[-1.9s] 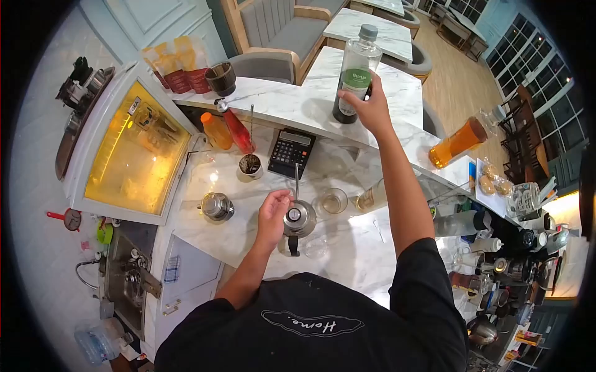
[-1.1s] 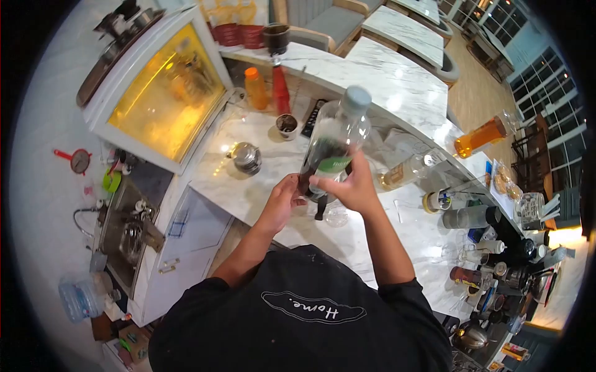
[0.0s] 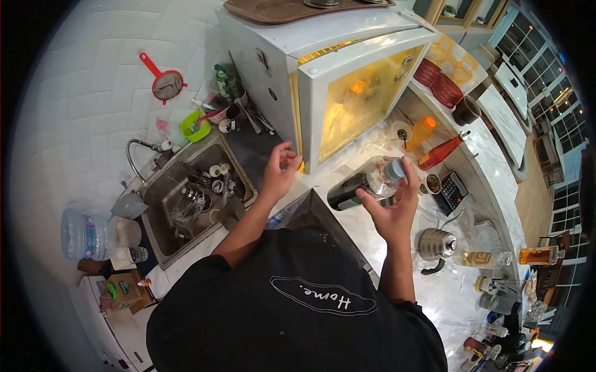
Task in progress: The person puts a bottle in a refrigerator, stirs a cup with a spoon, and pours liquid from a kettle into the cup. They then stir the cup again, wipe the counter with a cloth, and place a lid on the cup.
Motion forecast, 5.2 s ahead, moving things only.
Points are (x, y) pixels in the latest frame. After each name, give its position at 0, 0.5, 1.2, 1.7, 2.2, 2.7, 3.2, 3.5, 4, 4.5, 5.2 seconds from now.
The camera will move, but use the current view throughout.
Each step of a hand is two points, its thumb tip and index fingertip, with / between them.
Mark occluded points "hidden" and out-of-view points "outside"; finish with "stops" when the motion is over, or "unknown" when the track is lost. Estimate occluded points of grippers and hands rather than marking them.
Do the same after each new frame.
clear bottle with green label: (368, 183) (368, 190) (381, 209) (341, 171) (337, 96) (328, 91) hidden hidden hidden (318, 84) (318, 84)
glass mini fridge door: (361, 98) (370, 105) (411, 120) (411, 120) (411, 120) (411, 120) (411, 120) (411, 120) (411, 120) (411, 120) (407, 131)
left hand: (300, 158)/(293, 145) (319, 169)/(320, 157) (309, 178)/(312, 169) (276, 169)/(280, 162) (250, 167)/(253, 161) (240, 165)/(243, 160) (237, 163)/(239, 160) (234, 169)/(236, 166) (238, 172)/(240, 169) (253, 176)/(257, 172) (272, 173)/(275, 168)
right hand: (358, 193)/(399, 157) (356, 198)/(399, 166) (368, 216)/(412, 192) (327, 172)/(368, 144) (325, 98)/(348, 86) (324, 78)/(341, 67) (317, 71)/(327, 63) (316, 69)/(322, 62) (316, 69)/(320, 60) (336, 128)/(344, 120) (375, 191)/(396, 179)

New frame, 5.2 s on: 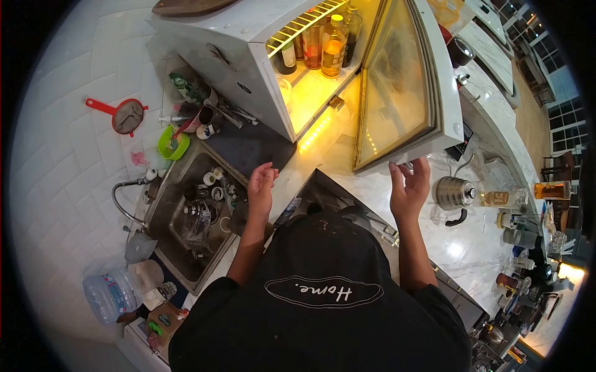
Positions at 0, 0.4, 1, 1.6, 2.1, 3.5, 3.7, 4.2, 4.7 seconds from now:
glass mini fridge door: (405, 88) (351, 72) (345, 57) (327, 60) stops
small round metal lid: (415, 157) (415, 157) (415, 157) (415, 157) (415, 157) (413, 155) (415, 154) (428, 176) (425, 174)
left hand: (270, 171)/(271, 164) (254, 182)/(256, 173) (252, 191)/(253, 184) (298, 189)/(298, 182) (426, 211)/(425, 203) (396, 152)/(395, 145) (395, 150)/(394, 144) (379, 145)/(378, 139) (391, 151)/(391, 142)
right hand: (390, 166)/(410, 149) (329, 143)/(344, 114) (297, 124)/(309, 95) (393, 166)/(403, 151) (469, 198)/(477, 191) (409, 169)/(418, 146) (413, 165)/(423, 145) (424, 176)/(433, 171) (425, 172)/(434, 166)

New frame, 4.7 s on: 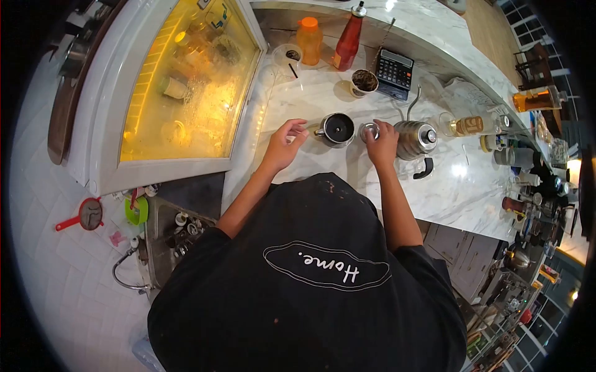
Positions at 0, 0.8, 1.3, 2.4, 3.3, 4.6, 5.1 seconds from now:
long twisted bar spoon: (381, 48) (381, 48) (381, 48) (382, 53) (406, 138) (376, 152) (372, 156)
left hand: (307, 134)/(305, 123) (319, 125)/(319, 131) (322, 123)/(322, 129) (318, 135)/(317, 140) stops
right hand: (366, 132)/(375, 121) (377, 144)/(388, 134) (383, 144)/(394, 134) (370, 59)/(372, 62) (403, 128)/(390, 129) (359, 136)/(359, 136) (354, 139)/(355, 140)

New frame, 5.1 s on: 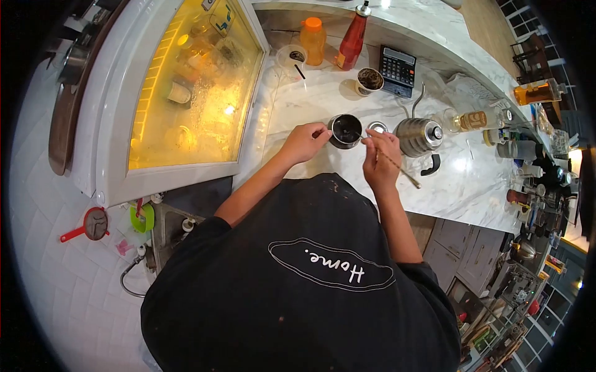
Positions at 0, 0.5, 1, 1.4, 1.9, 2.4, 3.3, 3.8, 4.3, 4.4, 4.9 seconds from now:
long twisted bar spoon: (384, 155) (380, 156) (380, 148) (380, 154) (380, 159) (380, 161) (382, 161) (388, 154) (412, 147) (415, 141) (428, 121)
left hand: (329, 134)/(325, 137) (329, 129)/(325, 129) (328, 128)/(323, 128) (329, 129)/(325, 131) (329, 128)/(324, 132) (328, 129)/(324, 135) (328, 129)/(324, 134) (327, 130)/(323, 135) (326, 100)/(319, 96) (337, 102)/(328, 90) (367, 101)/(362, 66)
right hand: (365, 139)/(365, 139) (359, 138)/(359, 138) (364, 130)/(364, 130) (367, 135)/(367, 135) (368, 140)/(365, 140) (366, 144)/(362, 144) (363, 141)/(358, 141) (371, 138)/(368, 138) (409, 147)/(396, 144) (415, 143)/(401, 142) (437, 140)/(419, 137)

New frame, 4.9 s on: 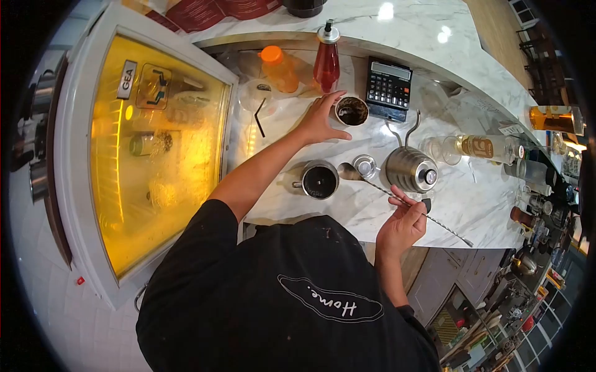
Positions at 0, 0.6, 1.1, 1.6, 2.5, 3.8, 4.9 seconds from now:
long twisted bar spoon: (406, 203) (412, 206) (358, 292) (302, 343) (307, 342) (391, 220) (355, 231)
paper cup of coffee grounds: (350, 112) (338, 145) (283, 236) (235, 284) (227, 300) (261, 211) (258, 227)
left hand: (348, 137)/(343, 92) (344, 168)/(339, 116) (318, 235)/(275, 198) (286, 259)/(218, 250) (276, 268)/(216, 266) (286, 206)/(258, 183) (287, 217)/(250, 196)
right hand: (422, 204)/(403, 197) (427, 219)/(411, 193) (351, 297)/(345, 264) (285, 341)/(282, 310) (288, 340)/(284, 311) (387, 212)/(371, 202) (336, 211)/(335, 210)

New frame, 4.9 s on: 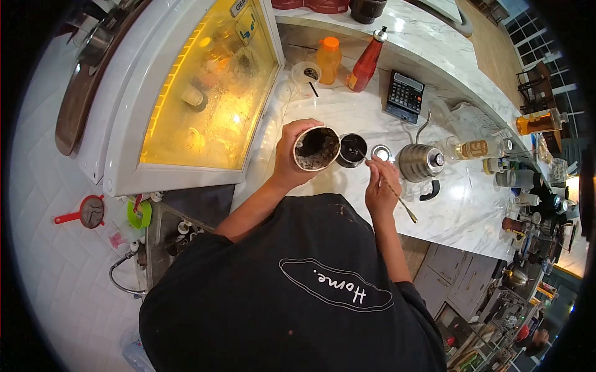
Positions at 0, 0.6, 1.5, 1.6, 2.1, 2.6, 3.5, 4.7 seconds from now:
long twisted bar spoon: (386, 184) (381, 186) (388, 189) (398, 190) (428, 190) (408, 216) (432, 282) (458, 244)
paper cup of coffee grounds: (316, 149) (317, 150) (316, 148) (317, 148) (328, 151) (338, 158) (359, 221) (388, 227)
left hand: (332, 159)/(311, 125) (333, 159)/(312, 126) (336, 160)/(312, 126) (333, 160)/(312, 126) (341, 167)/(326, 130) (358, 172)/(336, 133) (381, 215)/(354, 202) (404, 219)/(388, 214)
right hand: (371, 165)/(370, 164) (368, 168)/(365, 165) (374, 170)/(371, 167) (387, 171)/(382, 168) (444, 197)/(428, 185) (399, 203)/(392, 194) (417, 277)/(402, 256) (439, 233)/(427, 234)

